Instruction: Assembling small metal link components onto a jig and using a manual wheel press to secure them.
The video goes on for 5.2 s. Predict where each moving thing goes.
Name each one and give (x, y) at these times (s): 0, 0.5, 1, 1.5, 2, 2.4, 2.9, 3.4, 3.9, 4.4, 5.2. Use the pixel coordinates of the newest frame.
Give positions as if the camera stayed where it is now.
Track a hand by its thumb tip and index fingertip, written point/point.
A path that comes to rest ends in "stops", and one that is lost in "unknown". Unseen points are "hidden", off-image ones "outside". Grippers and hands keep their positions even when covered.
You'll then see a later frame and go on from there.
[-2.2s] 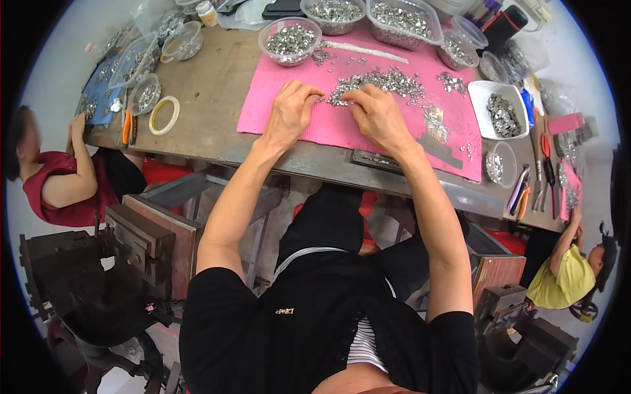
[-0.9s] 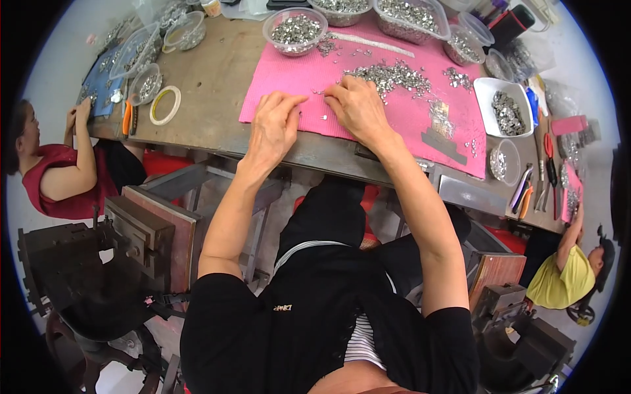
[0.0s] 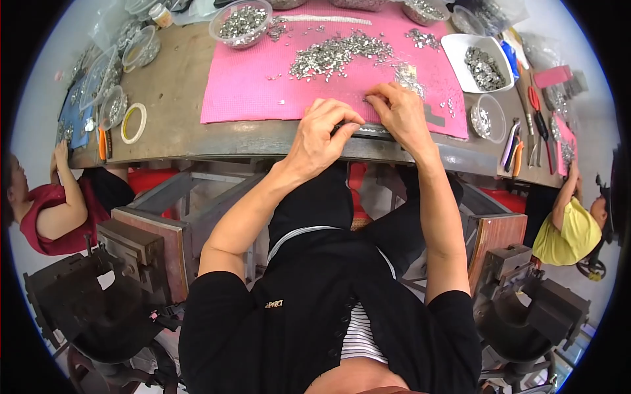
small silver link: (282, 101) (282, 101) (282, 101) (282, 101) (285, 101) (299, 100) (367, 126) hidden hidden hidden hidden
left hand: (353, 125)/(355, 120) (358, 129)/(360, 123) (358, 133)/(359, 127) (280, 106)/(274, 96) (280, 103)/(276, 99) (294, 102)/(291, 98) (360, 126)/(358, 122) (362, 127)/(360, 122) (366, 133)/(367, 125) (278, 80)/(275, 73) (281, 98)/(278, 93)
right hand: (369, 99)/(370, 96) (362, 101)/(367, 96) (363, 103)/(371, 99) (363, 99)/(371, 96) (374, 126)/(375, 123) (372, 128)/(375, 125) (385, 126)/(386, 121) (396, 122)/(395, 119) (399, 124)/(397, 121) (368, 104)/(367, 100) (345, 84)/(347, 82)

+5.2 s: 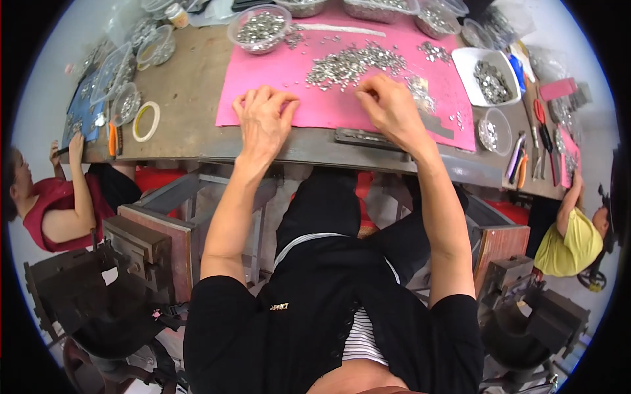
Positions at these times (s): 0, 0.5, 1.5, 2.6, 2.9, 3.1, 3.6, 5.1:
dark hinged metal jig: (373, 140) (372, 139) (395, 143) (401, 150) (493, 231) (508, 279) (509, 285) (508, 287)
left hand: (296, 105)/(294, 99) (295, 105)/(292, 101) (383, 139)/(386, 134) (366, 144)/(368, 125) (478, 202)/(490, 193) (507, 250)/(519, 244) (515, 271)/(523, 271) (490, 301)/(516, 281)
right hand: (360, 95)/(362, 93) (392, 139)/(394, 137) (412, 132)/(410, 124) (428, 182)/(441, 160) (483, 265)/(500, 258) (489, 303)/(498, 306) (495, 288)/(497, 299) outside

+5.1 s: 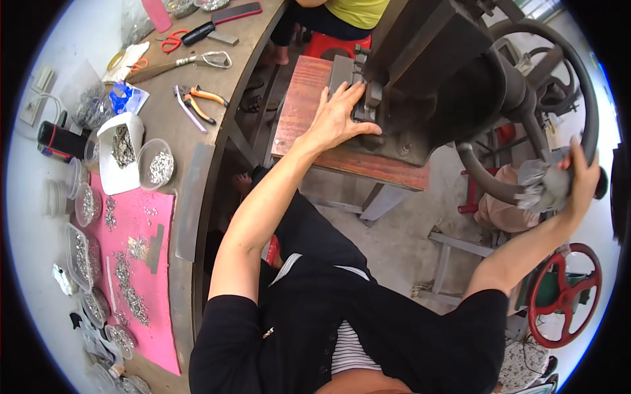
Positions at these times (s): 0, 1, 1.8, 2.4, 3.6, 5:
dark hinged metal jig: (363, 103) (361, 103) (209, 237) (178, 276) (180, 298) (180, 307)
black press handwheel: (529, 113) (532, 116) (505, 197) stops
left hand: (377, 135)/(360, 86) (359, 103)/(365, 72) (211, 253)/(196, 250) (178, 295)/(167, 291) (184, 338)/(187, 330) (153, 228)/(144, 213)

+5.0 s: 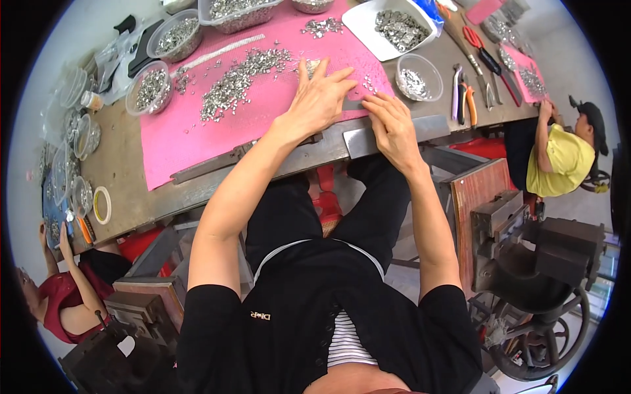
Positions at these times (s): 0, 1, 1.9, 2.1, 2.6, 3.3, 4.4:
dark hinged metal jig: (251, 151) (251, 151) (251, 151) (251, 151) (251, 151) (291, 136) (256, 150)
left hand: (340, 87)/(354, 73) (352, 83)/(349, 81) (290, 116)/(283, 114) (285, 116)/(282, 115) (290, 132)/(290, 127) (287, 131)/(292, 124) (208, 125)/(205, 122)
right hand: (371, 114)/(363, 100) (358, 93)/(364, 90) (306, 135)/(305, 130) (351, 91)/(352, 86) (345, 92)/(349, 89) (315, 127)/(314, 121) (414, 78)/(417, 76)

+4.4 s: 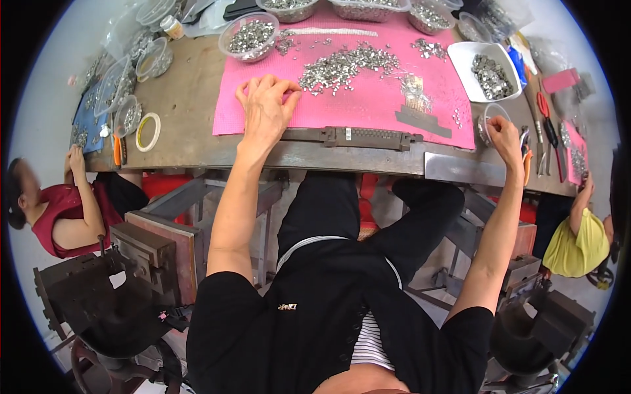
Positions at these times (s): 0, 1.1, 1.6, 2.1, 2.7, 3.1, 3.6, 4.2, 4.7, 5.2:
small silver link: hidden (488, 118) (423, 122) (422, 121) (398, 134) hidden hidden hidden hidden hidden
left hand: (297, 95)/(296, 90) (352, 134)/(351, 131) (342, 124)/(340, 113) (303, 107)/(303, 101) (314, 103)/(316, 99) (309, 106)/(307, 102) (310, 105)/(309, 101) (342, 121)/(340, 118) (355, 136)/(355, 132) (308, 98)/(307, 95)
right hand: (488, 125)/(490, 124) (486, 119)/(487, 118) (430, 125)/(432, 121) (426, 125)/(425, 121) (402, 138)/(405, 135) (400, 139)/(402, 135) (361, 89)/(360, 85) (356, 87)/(361, 85) (370, 137)/(374, 132) (368, 140)/(371, 133)

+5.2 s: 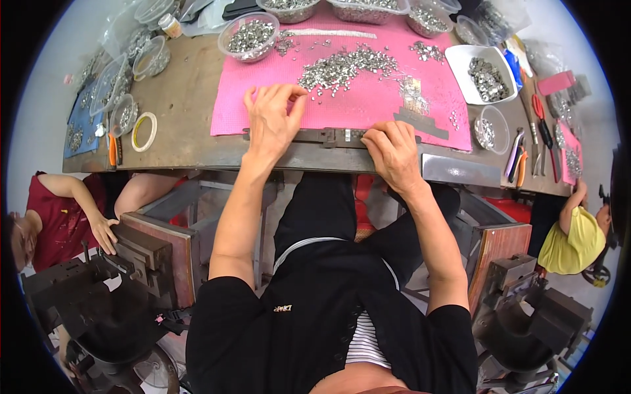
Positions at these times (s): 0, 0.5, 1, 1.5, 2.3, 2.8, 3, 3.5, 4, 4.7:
dark hinged metal jig: (342, 138) (369, 140) (369, 140) (369, 140) (369, 140) (369, 140) (369, 140) (374, 140) (341, 138) (340, 138)
left hand: (306, 100)/(305, 97) (312, 101)/(310, 96) (311, 104)/(308, 99) (361, 138)/(360, 133) (357, 142)/(359, 135) (358, 138)/(358, 133) (357, 138)/(358, 132) (358, 144)/(363, 137) (319, 110)/(317, 106) (314, 111)/(311, 106)
right hand: (366, 142)/(369, 135) (356, 119)/(358, 115) (337, 96)/(342, 94) (377, 139)/(381, 134) (373, 162)/(373, 154) (364, 160)/(365, 155) (364, 162)/(365, 158) (387, 153)/(390, 150) (368, 138)/(371, 134) (354, 93)/(351, 89)

